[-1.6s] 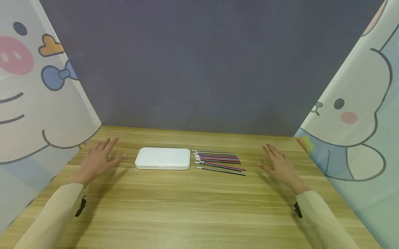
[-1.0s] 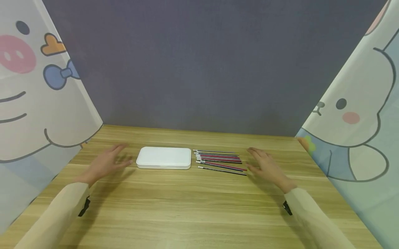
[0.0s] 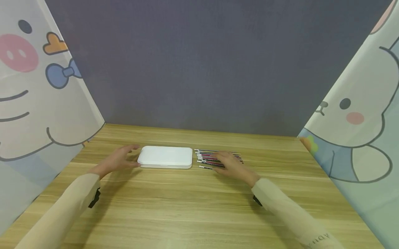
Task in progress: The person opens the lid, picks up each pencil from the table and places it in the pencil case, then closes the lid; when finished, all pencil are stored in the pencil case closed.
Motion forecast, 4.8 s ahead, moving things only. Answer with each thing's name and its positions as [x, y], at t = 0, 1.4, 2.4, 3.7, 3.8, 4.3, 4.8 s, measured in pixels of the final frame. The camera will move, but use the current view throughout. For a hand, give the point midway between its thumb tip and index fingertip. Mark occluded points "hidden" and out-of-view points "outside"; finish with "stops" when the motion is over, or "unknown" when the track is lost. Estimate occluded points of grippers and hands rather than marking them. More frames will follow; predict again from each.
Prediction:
right hand: [212, 165] [170, 165] [163, 166] stops

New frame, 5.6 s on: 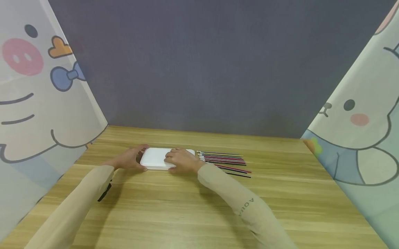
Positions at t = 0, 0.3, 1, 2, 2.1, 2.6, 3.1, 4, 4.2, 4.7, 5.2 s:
right hand: [164, 168] [163, 169] [163, 169] [163, 169] [163, 169] [165, 169] [165, 169] [165, 166] [165, 164] [164, 162] [165, 152]

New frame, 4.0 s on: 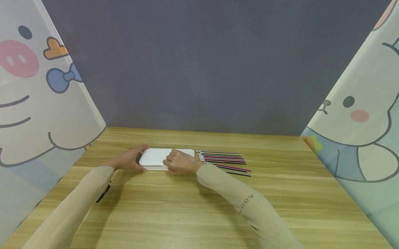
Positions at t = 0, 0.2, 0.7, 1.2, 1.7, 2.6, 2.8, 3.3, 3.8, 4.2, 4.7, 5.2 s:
right hand: [165, 167] [164, 165] [163, 163] [164, 153] [166, 140] [170, 133] [170, 134] [170, 135] [171, 135] [171, 135] [178, 135] [192, 144]

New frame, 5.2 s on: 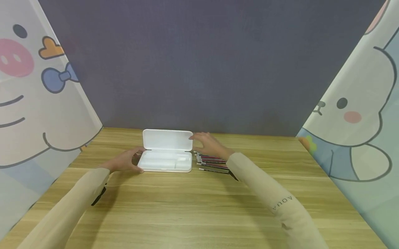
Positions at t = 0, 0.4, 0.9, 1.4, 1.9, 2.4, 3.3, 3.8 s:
thin black pen refill: [222, 172] [222, 172] [222, 172] [221, 172] [222, 172] [217, 166] [189, 157] [180, 154]
right hand: [189, 145] [201, 157] [213, 169] [218, 175] [218, 175] [213, 167] [184, 159] [174, 156]

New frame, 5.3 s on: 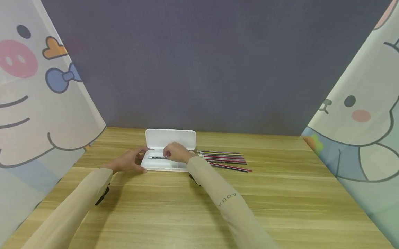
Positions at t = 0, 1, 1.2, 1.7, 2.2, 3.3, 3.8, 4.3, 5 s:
thin dark blue pen refill: [224, 167] [224, 167] [224, 167] [224, 167] [224, 167] [220, 169] [214, 161] [200, 157] [184, 156]
right hand: [164, 159] [177, 157] [183, 158] [198, 162] [212, 168] [217, 172] [211, 165] [197, 160] [178, 157]

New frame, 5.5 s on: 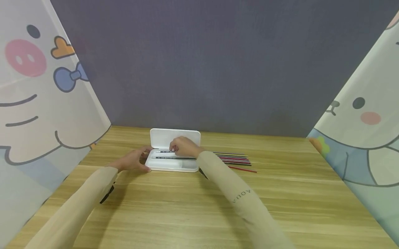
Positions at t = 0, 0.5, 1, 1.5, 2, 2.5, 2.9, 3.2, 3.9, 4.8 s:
right hand: [172, 153] [166, 154] [167, 157] [168, 156] [176, 156] [191, 159] [203, 164] [210, 167] [228, 171] [229, 169]

